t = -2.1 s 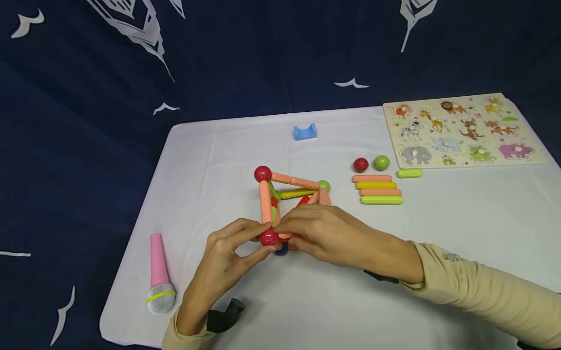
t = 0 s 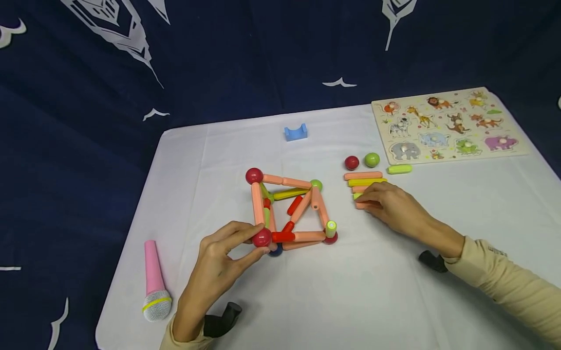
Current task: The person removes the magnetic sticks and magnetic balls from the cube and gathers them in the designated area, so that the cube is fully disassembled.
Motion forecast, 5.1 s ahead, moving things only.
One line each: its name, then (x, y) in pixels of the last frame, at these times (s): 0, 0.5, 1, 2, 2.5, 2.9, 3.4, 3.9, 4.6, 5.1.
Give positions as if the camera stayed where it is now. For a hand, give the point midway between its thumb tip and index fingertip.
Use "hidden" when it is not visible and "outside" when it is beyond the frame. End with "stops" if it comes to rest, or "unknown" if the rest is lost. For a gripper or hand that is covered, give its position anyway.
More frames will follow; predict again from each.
long lime-green magnetic stick: (330, 229) (330, 229) (331, 229) (334, 219) (351, 212) (373, 211) (375, 210) (377, 210) stops
long peach magnetic stick: (315, 198) (315, 198) (315, 198) (315, 198) (315, 198) (315, 198) (315, 198) (315, 198) (316, 184) (314, 170)
right hand: (365, 207) (363, 205) (338, 233) (339, 229) (357, 216) (383, 213) (387, 211) (335, 201) (320, 187) (321, 173)

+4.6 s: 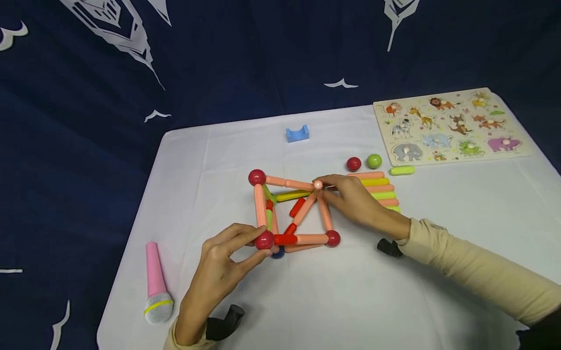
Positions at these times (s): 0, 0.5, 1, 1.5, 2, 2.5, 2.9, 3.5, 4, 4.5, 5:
magnetic stick-and-ball cube: (293, 214) (294, 215) (294, 214) (293, 215) (294, 215) (295, 215) (295, 215) (295, 215) (297, 216) (296, 224) (302, 228)
long peach magnetic stick: (318, 186) (317, 172) (323, 166) (357, 200) (382, 220) (381, 219) (383, 219) stops
red magnetic ball: (265, 240) (265, 241) (265, 240) (265, 239) (265, 240) (265, 239) (265, 241) (265, 241) (289, 244) (318, 247) (340, 243)
long peach magnetic stick: (260, 206) (260, 206) (260, 206) (260, 206) (260, 206) (260, 206) (260, 206) (261, 207) (271, 215) (285, 230) (302, 241)
long peach magnetic stick: (312, 239) (312, 239) (312, 239) (312, 239) (312, 239) (312, 239) (312, 239) (312, 239) (327, 227) (331, 216) (331, 211)
long lime-green magnetic stick: (269, 220) (269, 220) (269, 220) (269, 220) (269, 220) (269, 220) (269, 220) (269, 220) (280, 230) (295, 244) (314, 254)
left hand: (275, 244) (276, 244) (276, 244) (276, 243) (276, 244) (276, 244) (254, 219) (269, 174) (261, 189) (262, 217) (274, 243)
right hand: (322, 189) (323, 175) (329, 170) (366, 200) (389, 221) (389, 221) (364, 231) (340, 240) (346, 221) (342, 206) (338, 193)

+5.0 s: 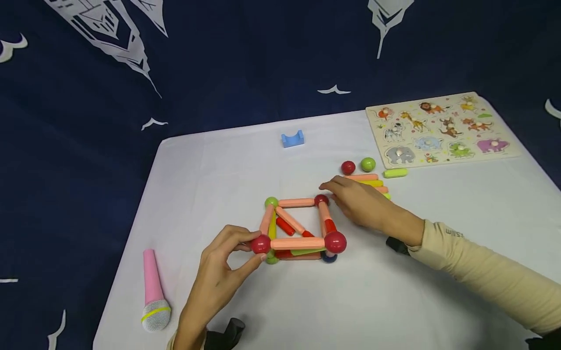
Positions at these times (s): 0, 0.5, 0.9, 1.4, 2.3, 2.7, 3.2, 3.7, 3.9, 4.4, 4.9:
red magnetic ball: (335, 243) (337, 241) (337, 241) (338, 239) (346, 236) (346, 230) (361, 185) (361, 147) (358, 151) stops
long lime-green magnetic stick: (308, 252) (323, 243) stops
right hand: (333, 195) (337, 238) (334, 246) (335, 247) (341, 243) (338, 234) (358, 189) (363, 147) (361, 150) (348, 153) (296, 240)

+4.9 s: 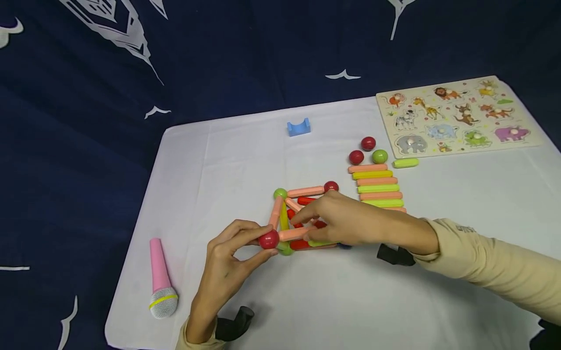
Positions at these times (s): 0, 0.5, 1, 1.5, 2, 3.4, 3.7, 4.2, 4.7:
long peach magnetic stick: (297, 233) (300, 232) (321, 230) (384, 207) (382, 220) hidden hidden (379, 219) (379, 219)
long peach magnetic stick: (356, 236) (356, 236) (356, 236) (356, 236) (356, 236) (353, 216) (357, 223) (379, 229) (382, 228)
right hand: (303, 233) (300, 239) (319, 234) (382, 213) (381, 221) (355, 229) (364, 228) (394, 232) (395, 225)

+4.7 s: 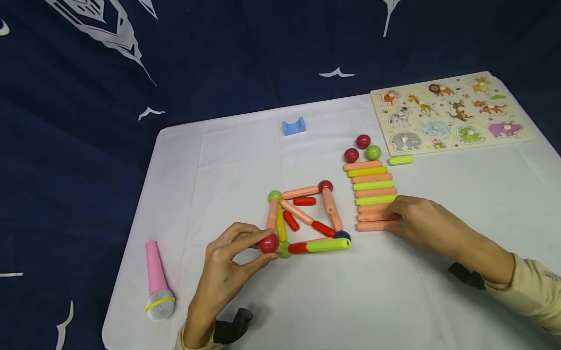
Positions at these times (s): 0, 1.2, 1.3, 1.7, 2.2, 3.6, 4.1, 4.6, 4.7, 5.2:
long peach magnetic stick: (328, 201) (323, 190) (323, 184) (324, 174) (349, 188) hidden (388, 236) stops
long lime-green magnetic stick: (329, 245) (329, 245) (329, 245) (329, 245) (329, 245) (329, 245) (328, 244) (330, 223) (336, 222) (362, 230)
right hand: (390, 222) (327, 191) (326, 187) (328, 179) (357, 192) (355, 241) (326, 246) (332, 231) (337, 230) (371, 237)

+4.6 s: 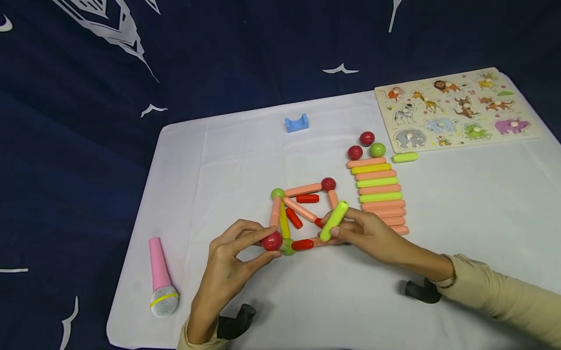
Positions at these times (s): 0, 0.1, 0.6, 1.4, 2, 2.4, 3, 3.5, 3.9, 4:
long lime-green magnetic stick: (334, 221) (340, 220) (366, 228) (385, 241) (393, 242) stops
left hand: (284, 244) (285, 244) (286, 244) (286, 244) (285, 244) (285, 245) (284, 243) (270, 221) (286, 201) (287, 203)
right hand: (335, 229) (340, 228) (375, 236) (398, 245) (370, 242) (314, 244) (309, 249) (310, 249) (306, 242) (301, 241)

